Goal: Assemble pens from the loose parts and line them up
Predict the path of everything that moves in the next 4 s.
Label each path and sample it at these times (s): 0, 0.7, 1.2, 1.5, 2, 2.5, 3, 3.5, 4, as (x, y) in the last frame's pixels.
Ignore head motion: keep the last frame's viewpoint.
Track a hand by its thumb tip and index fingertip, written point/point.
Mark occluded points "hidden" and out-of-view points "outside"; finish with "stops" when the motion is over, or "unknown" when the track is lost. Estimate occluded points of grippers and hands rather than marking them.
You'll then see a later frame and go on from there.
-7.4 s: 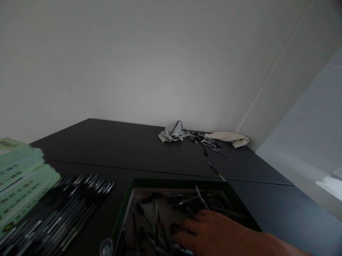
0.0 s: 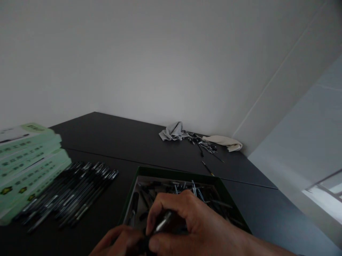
black capped pen: (158, 228) (119, 195) (105, 182) (103, 185) (101, 190) (98, 195) stops
heap of loose black pen parts: (184, 199) (184, 199) (184, 199) (184, 199) (184, 199) (184, 199) (184, 216) (185, 236) (185, 227)

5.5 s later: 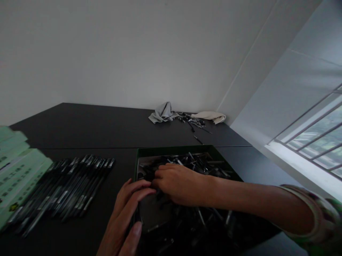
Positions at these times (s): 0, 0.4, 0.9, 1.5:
heap of loose black pen parts: (192, 193) (191, 190) (189, 188) (194, 203)
right hand: (165, 191)/(160, 189) (164, 199)/(161, 194) (162, 212)/(160, 209) (181, 200)/(177, 201)

